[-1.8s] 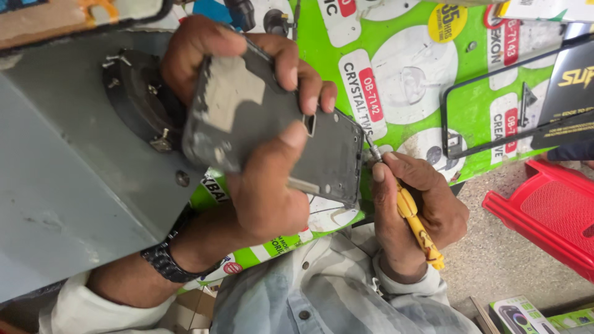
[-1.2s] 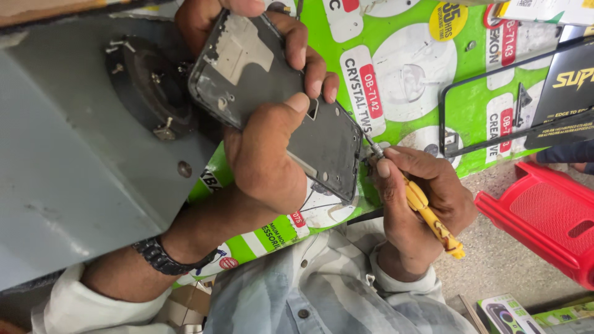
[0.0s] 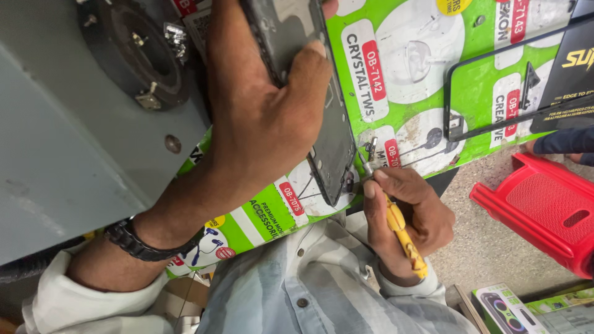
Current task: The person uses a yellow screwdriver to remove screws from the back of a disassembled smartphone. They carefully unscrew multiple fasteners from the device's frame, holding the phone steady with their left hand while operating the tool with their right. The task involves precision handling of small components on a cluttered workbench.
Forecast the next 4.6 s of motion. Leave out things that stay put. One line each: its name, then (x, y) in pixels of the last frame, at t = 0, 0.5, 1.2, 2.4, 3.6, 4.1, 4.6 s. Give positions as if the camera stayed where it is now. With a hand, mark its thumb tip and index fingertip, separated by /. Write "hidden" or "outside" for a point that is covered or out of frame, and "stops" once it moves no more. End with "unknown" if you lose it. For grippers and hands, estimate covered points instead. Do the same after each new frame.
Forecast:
dark gray smartphone frame: (325, 102) (337, 175) (340, 182) (334, 182) (340, 182) (337, 188) (338, 187)
yellow screwdriver: (395, 218) (388, 223) (404, 248) (389, 250) (405, 216) (398, 217) (404, 213)
left hand: (302, 54)/(293, 20) (315, 73)/(331, 53) (318, 82)/(341, 70) (317, 81)/(340, 60) (322, 92)/(342, 82) (324, 95)/(354, 74) (329, 100)/(355, 80)
right hand: (376, 183)/(385, 177) (372, 186)/(383, 182) (382, 209)/(401, 211) (363, 201)/(381, 211) (374, 161)/(393, 171) (369, 160)/(392, 173) (378, 159)/(398, 174)

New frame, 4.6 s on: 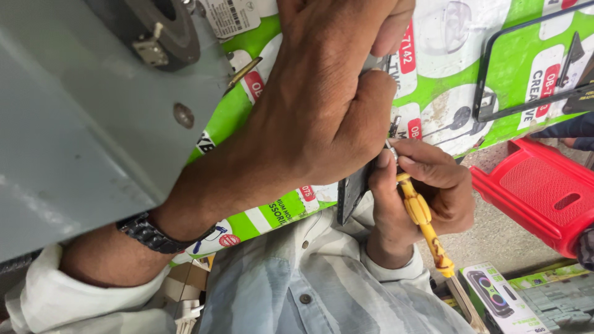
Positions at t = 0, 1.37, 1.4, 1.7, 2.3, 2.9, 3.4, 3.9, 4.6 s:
dark gray smartphone frame: (354, 184) (410, 95) (411, 94) (404, 88) (403, 92) (364, 196) (299, 210) (331, 155) (325, 168)
yellow screwdriver: (418, 209) (464, 150) (465, 151) (459, 148) (458, 148) (481, 187) (391, 243) (378, 237) (383, 226)
left hand: (344, 85)/(377, 60) (378, 113)/(429, 39) (374, 112)/(429, 38) (367, 113)/(417, 43) (377, 103)/(401, 58) (359, 96)/(395, 41) (345, 123)/(381, 124) (420, 92)/(469, 51) (432, 98)/(445, 95)
right hand: (390, 150)/(411, 167) (430, 88)/(456, 98) (430, 88)/(455, 98) (424, 84)/(449, 96) (420, 85)/(447, 101) (460, 128)/(489, 143) (351, 208)/(375, 212) (337, 198)/(358, 207) (349, 184)/(370, 191)

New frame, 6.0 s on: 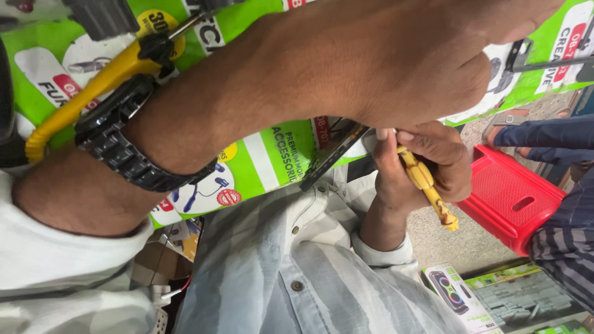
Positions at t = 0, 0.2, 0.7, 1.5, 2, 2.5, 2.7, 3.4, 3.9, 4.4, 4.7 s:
dark gray smartphone frame: (339, 148) (314, 150) (312, 149) (309, 151) (353, 147) (409, 85) (414, 79) (418, 81) (415, 89) (416, 92) (417, 95)
yellow screwdriver: (420, 175) (392, 189) (384, 189) (384, 192) (436, 191) (454, 194) (441, 193) (442, 193) (429, 187) (433, 175) (469, 181)
left hand: (466, 78)/(508, 45) (437, 132)/(465, 74) (431, 179)/(460, 105) (415, 170)/(439, 118) (441, 56)/(450, 46) outside/(382, 10) outside/(381, 9) outside/(383, 18) outside/(396, 15) unknown
right hand: (391, 125)/(411, 134) (362, 138)/(374, 143) (357, 137)/(367, 148) (354, 148)/(368, 161) (410, 143)/(439, 156) (437, 151)/(446, 158) (422, 147)/(437, 156) (417, 146)/(428, 156) (412, 142)/(424, 152) (411, 133)/(421, 143) (440, 140)/(462, 146)

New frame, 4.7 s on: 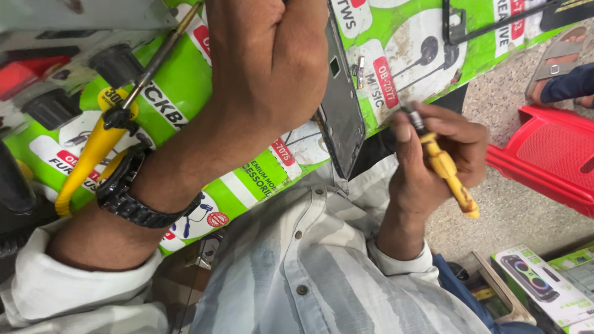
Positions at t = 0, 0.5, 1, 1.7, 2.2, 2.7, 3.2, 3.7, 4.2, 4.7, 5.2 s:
dark gray smartphone frame: (339, 97) (341, 86) (343, 79) (335, 89) (327, 90) (335, 78) (335, 82) (333, 91) (329, 99) (336, 97) (338, 76)
yellow screwdriver: (443, 164) (428, 171) (433, 166) (426, 163) (414, 161) (417, 167) (418, 169) (407, 173) (406, 167) (437, 160) (418, 165)
left hand: outside/(284, 35) outside/(285, 39) outside/(289, 34) outside/(282, 32) outside/(284, 12) outside/(284, 16) outside/(285, 18) outside/(281, 23) outside/(276, 29) outside/(294, 8) outside/(295, 3)
right hand: (404, 124)/(430, 127) (380, 130)/(402, 131) (384, 125)/(407, 127) (376, 126)/(392, 128) (374, 117)/(393, 122) (370, 122)/(392, 126) (373, 125)/(393, 128) (368, 124)/(385, 129) (368, 116)/(383, 121) (400, 129)/(413, 128) (392, 127)/(418, 126)

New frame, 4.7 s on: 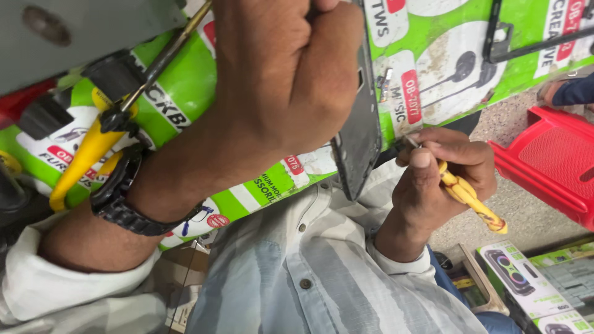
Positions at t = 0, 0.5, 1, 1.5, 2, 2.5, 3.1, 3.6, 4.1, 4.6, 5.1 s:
dark gray smartphone frame: (360, 125) (363, 99) (367, 103) (363, 112) (356, 124) (352, 123) (354, 123) (354, 124) (353, 120) (353, 130) (357, 111)
yellow screwdriver: (460, 190) (439, 193) (438, 200) (421, 199) (419, 197) (420, 183) (421, 191) (426, 176) (421, 165) (425, 186) (428, 166)
left hand: outside/(322, 23) (319, 3)/(322, 15) outside/(323, 15) outside outside/(315, 28) outside/(317, 14) outside outside outside/(322, 3) outside/(324, 5) outside
right hand: (423, 153)/(435, 150) (414, 149)/(442, 151) (400, 149)/(424, 155) (389, 147)/(414, 156) (389, 144)/(414, 154) (387, 133)/(409, 143) (386, 131)/(407, 145) (387, 123)/(410, 134) (383, 117)/(406, 129) (385, 116)/(408, 129) (391, 123)/(413, 131)

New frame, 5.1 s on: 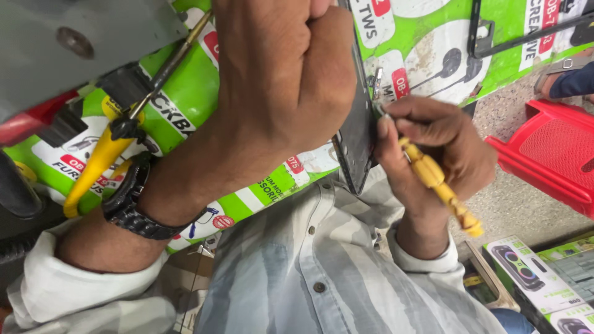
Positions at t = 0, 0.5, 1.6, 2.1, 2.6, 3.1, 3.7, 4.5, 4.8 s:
dark gray smartphone frame: (356, 125) (366, 122) outside hidden hidden outside outside hidden outside
yellow screwdriver: (428, 171) (451, 195) outside outside outside outside outside outside outside
left hand: (309, 14)/(326, 5) (319, 24)/(323, 34) unknown
right hand: (390, 130)/(412, 138) (415, 144)/(436, 157) outside unknown

